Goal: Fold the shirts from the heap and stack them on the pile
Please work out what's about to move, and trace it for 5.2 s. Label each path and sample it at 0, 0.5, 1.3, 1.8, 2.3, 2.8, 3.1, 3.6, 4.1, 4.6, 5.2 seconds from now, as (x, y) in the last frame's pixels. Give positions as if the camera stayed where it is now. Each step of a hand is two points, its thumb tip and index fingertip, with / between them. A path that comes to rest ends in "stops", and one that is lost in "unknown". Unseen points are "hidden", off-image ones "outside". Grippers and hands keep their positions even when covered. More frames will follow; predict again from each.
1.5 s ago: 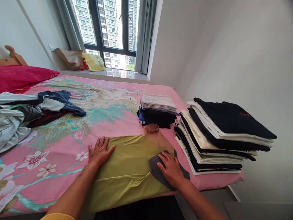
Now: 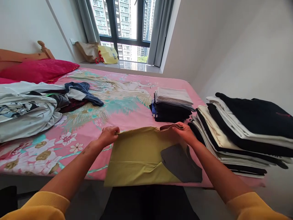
olive green T-shirt with panda patch: (149, 156) (150, 165) (151, 162) (150, 162) (157, 161) (153, 158) (152, 155) (155, 156) (154, 156) (149, 158) (150, 159)
left hand: (116, 136)/(119, 135) (112, 156)/(118, 152) (136, 167)/(136, 153) (177, 160)/(175, 149) (174, 140)/(176, 142) (173, 143)/(172, 141) (175, 152)/(181, 145) (184, 137)/(179, 135) (189, 153)/(187, 153) (180, 168)/(178, 156) (166, 161)/(174, 161)
right hand: (173, 128)/(174, 128) (179, 152)/(179, 152) (186, 162)/(183, 160) (185, 156)/(183, 153) (181, 169)/(175, 158) (177, 150)/(177, 139) (176, 151)/(176, 138) (177, 150)/(177, 139) (177, 150)/(179, 137) (174, 154)/(175, 140) (174, 156)/(176, 139)

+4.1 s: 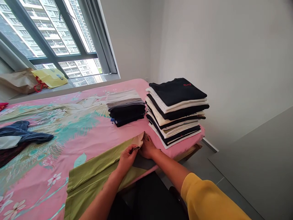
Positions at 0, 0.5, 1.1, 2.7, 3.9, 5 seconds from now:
olive green T-shirt with panda patch: (110, 168) (110, 173) stops
left hand: (138, 149)/(139, 148) (138, 165)/(133, 155) (125, 166)/(133, 161) (149, 159)/(150, 156) (145, 160)/(142, 146) (140, 151)/(142, 143)
right hand: (137, 149)/(136, 136) (140, 153)/(138, 139) (139, 155)/(136, 139) (139, 146)/(137, 137) (139, 148)/(136, 139) (139, 149)/(137, 137)

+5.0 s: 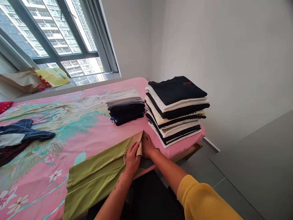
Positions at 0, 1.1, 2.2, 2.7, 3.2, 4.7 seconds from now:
left hand: (139, 151)/(140, 142) (142, 158)/(144, 147) (138, 161)/(140, 150) (113, 166)/(110, 155) (76, 189)/(74, 178) (71, 186)/(69, 191)
right hand: (137, 148)/(135, 136) (146, 132)/(145, 131) (134, 139)/(131, 138) (132, 154)/(136, 140) (133, 154)/(136, 141) outside/(61, 219)

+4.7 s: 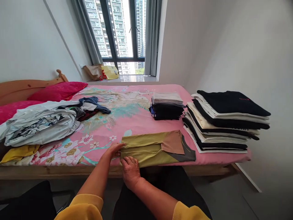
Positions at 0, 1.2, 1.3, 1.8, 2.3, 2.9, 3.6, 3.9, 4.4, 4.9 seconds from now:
olive green T-shirt with panda patch: (153, 149) (174, 144) (174, 143) (174, 143) (172, 143) (172, 144) (172, 143) (168, 146) stops
left hand: (126, 144)/(123, 147) (179, 131)/(177, 132) (179, 131)/(177, 132) (176, 134)/(177, 134) (176, 127)/(176, 126) (179, 128)/(179, 129) (169, 136)/(172, 134) (166, 140)/(163, 132) (163, 158)/(158, 141) (159, 159)/(154, 155)
right hand: (122, 167)/(120, 160) (188, 148)/(183, 147) (188, 147)/(182, 147) (188, 146)/(183, 148) (189, 146)/(183, 148) (190, 149)/(185, 155) (190, 141)/(185, 142) (171, 134)/(171, 129) unknown

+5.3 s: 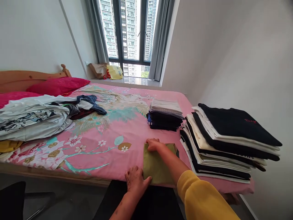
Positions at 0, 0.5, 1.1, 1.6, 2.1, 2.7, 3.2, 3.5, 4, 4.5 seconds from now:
olive green T-shirt with panda patch: (159, 163) (155, 147) (138, 144) (138, 163) (138, 162) (136, 163) (135, 163) (137, 162) stops
left hand: (149, 176)/(143, 175) (139, 148)/(138, 147) (123, 159)/(128, 157) (115, 182)/(122, 177) (129, 164)/(126, 154) (129, 166)/(125, 155) (128, 166)/(125, 155) (126, 155)/(121, 149) (125, 140)/(125, 143) (120, 141)/(120, 140)
right hand: (150, 150)/(147, 145) (158, 129)/(155, 128) (157, 152)/(152, 150) (160, 174)/(154, 171) (149, 156)/(148, 152) (125, 141)/(122, 141) (131, 136)/(131, 134) (158, 138)/(156, 141) (152, 139)/(153, 142) (156, 140)/(156, 140)

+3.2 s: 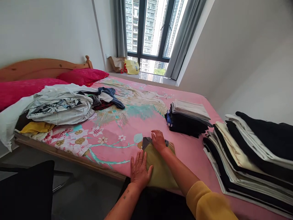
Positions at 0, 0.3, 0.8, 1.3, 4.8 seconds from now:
left hand: (150, 165)/(146, 153) (147, 153)/(142, 146) (145, 137)/(145, 140) (140, 137)/(140, 136) outside/(133, 219)
right hand: (153, 134)/(152, 132) (183, 142)/(179, 143) (174, 141)/(173, 144) (178, 143)/(177, 143) unknown

